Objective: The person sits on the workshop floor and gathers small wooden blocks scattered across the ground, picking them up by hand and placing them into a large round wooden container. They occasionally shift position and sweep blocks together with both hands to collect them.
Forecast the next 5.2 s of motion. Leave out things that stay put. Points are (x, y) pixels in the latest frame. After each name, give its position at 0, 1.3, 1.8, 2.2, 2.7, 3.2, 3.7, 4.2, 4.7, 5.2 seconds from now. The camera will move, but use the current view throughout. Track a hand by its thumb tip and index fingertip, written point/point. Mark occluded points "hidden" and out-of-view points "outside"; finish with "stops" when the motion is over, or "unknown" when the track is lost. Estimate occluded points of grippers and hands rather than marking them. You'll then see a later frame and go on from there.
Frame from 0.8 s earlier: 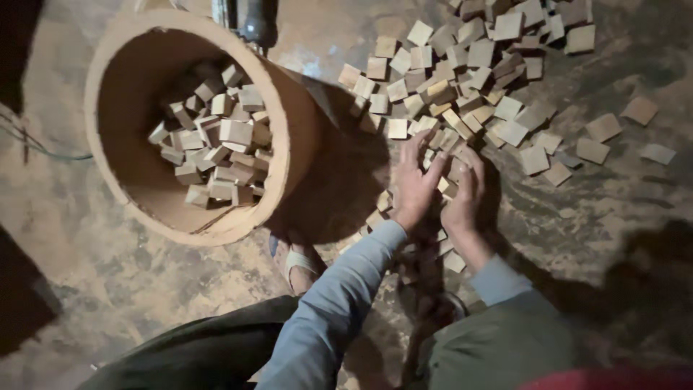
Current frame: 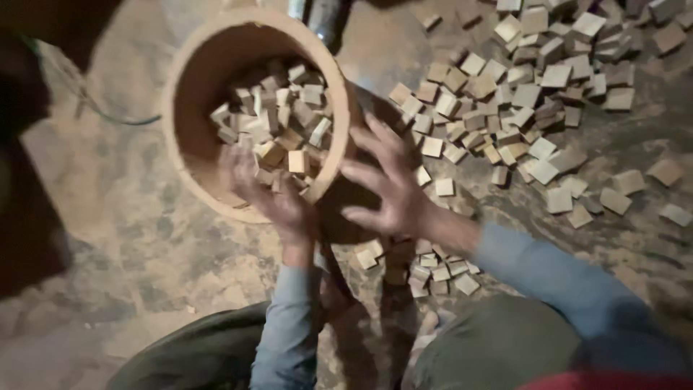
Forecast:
handful of wooden blocks: hidden (489, 183) (479, 187) (470, 191) (406, 152) (270, 127) hidden hidden hidden hidden
handful of wooden blocks: hidden hidden hidden hidden hidden hidden (484, 133) (499, 157) (485, 179) (477, 193)
small pale wooden block: (366, 259) (366, 259) (366, 259) (366, 259) (366, 259) (390, 284) hidden hidden hidden hidden
left hand: (299, 175)/(277, 148) (454, 155)/(447, 128) (464, 160)/(455, 140) (471, 174)/(474, 168) (385, 143)/(388, 129) (398, 183)/(390, 165) (424, 83)/(400, 58) (472, 130)/(456, 100) (488, 163)/(482, 138) (467, 166)/(468, 159)
right hand: (353, 214)/(351, 177) (545, 179)/(573, 164) (523, 183)/(532, 168) (494, 185)/(496, 169) (413, 145)/(414, 125) (407, 307)/(410, 303) (516, 177)/(523, 166) (538, 127)/(549, 110) (519, 162)/(519, 151) (518, 173)/(514, 166)

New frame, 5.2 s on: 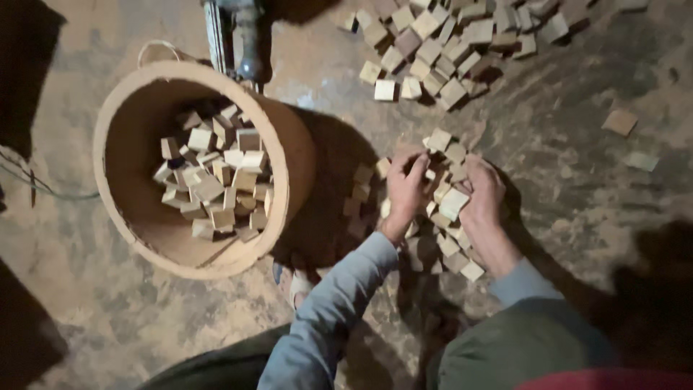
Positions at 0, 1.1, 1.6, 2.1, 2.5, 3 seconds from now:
handful of wooden blocks: (445, 182) (250, 166) (215, 165) stops
cluster of wooden blocks: hidden (380, 271) (426, 236) (439, 180) (441, 176) (443, 186)
left hand: (426, 159)/(426, 151) (207, 166)/(210, 145) (369, 249)/(361, 233) (387, 176)/(361, 153) (409, 162)/(391, 138) (422, 158)/(417, 147)
right hand: (476, 156)/(472, 149) (261, 161)/(241, 159) (431, 310)/(415, 290) (478, 216)/(479, 200) (475, 182)/(495, 163) (474, 164)/(481, 145)

